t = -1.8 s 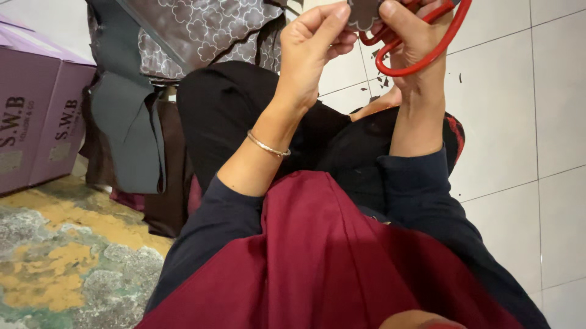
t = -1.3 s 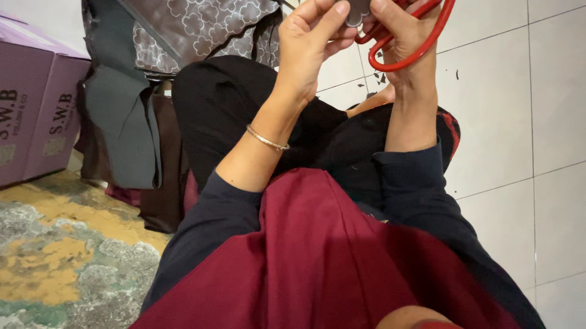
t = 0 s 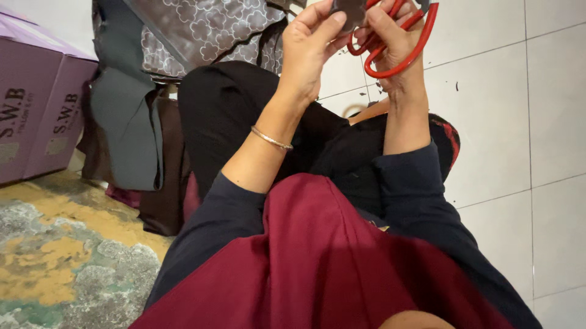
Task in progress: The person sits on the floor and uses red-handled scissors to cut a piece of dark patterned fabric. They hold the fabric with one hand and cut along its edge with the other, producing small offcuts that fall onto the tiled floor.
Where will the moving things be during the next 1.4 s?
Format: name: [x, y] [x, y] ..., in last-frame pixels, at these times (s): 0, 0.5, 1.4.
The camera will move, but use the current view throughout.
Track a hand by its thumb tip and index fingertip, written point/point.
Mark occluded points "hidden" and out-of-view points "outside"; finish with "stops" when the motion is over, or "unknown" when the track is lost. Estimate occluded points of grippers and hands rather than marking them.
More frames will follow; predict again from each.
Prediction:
red-handled scissors: [401, 29] [407, 11] [389, 25]
small dark flower-shaped fabric piece: [349, 13] [332, 39] [337, 11]
left hand: [339, 13]/[346, 5] [341, 20]/[361, 28] [327, 10]/[324, 3]
right hand: [375, 12]/[381, 14] outside/[386, 10] [371, 13]/[364, 11]

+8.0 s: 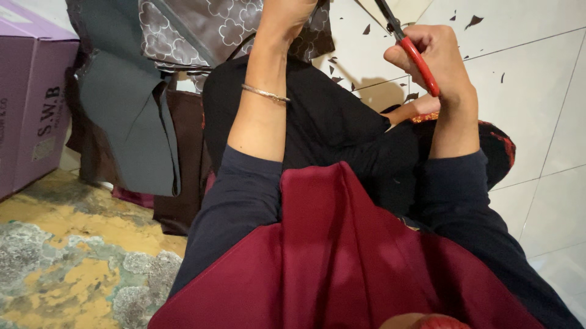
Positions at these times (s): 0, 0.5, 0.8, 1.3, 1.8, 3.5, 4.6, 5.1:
red-handled scissors: [405, 42] [402, 41] [430, 27] [432, 36] [424, 38] [432, 33] [451, 9] [456, 11]
right hand: [384, 54]/[402, 60] [384, 57]/[400, 60] [396, 33]/[413, 25] [425, 5]/[427, 10] [405, 11]/[407, 17] [416, 1]/[414, 8] outside outside

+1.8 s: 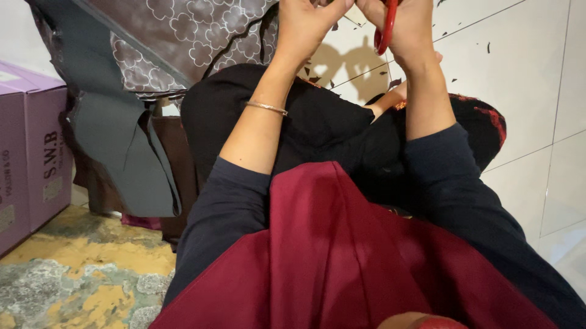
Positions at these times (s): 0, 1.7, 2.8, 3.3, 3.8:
red-handled scissors: [387, 20] [395, 14] outside outside outside
left hand: outside/[338, 4] outside unknown
right hand: outside/[366, 3] outside outside outside outside

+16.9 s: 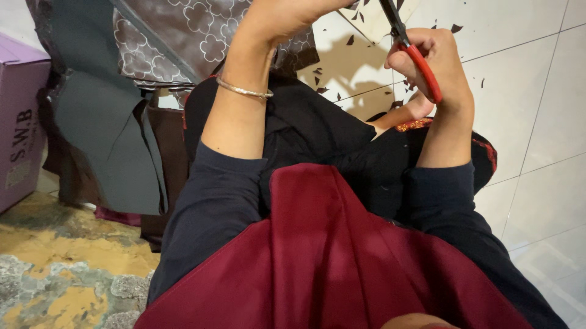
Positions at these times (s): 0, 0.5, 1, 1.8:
right hand: [387, 62]/[392, 63] [393, 61]/[399, 69] [394, 57]/[393, 69] [394, 61]/[398, 76]

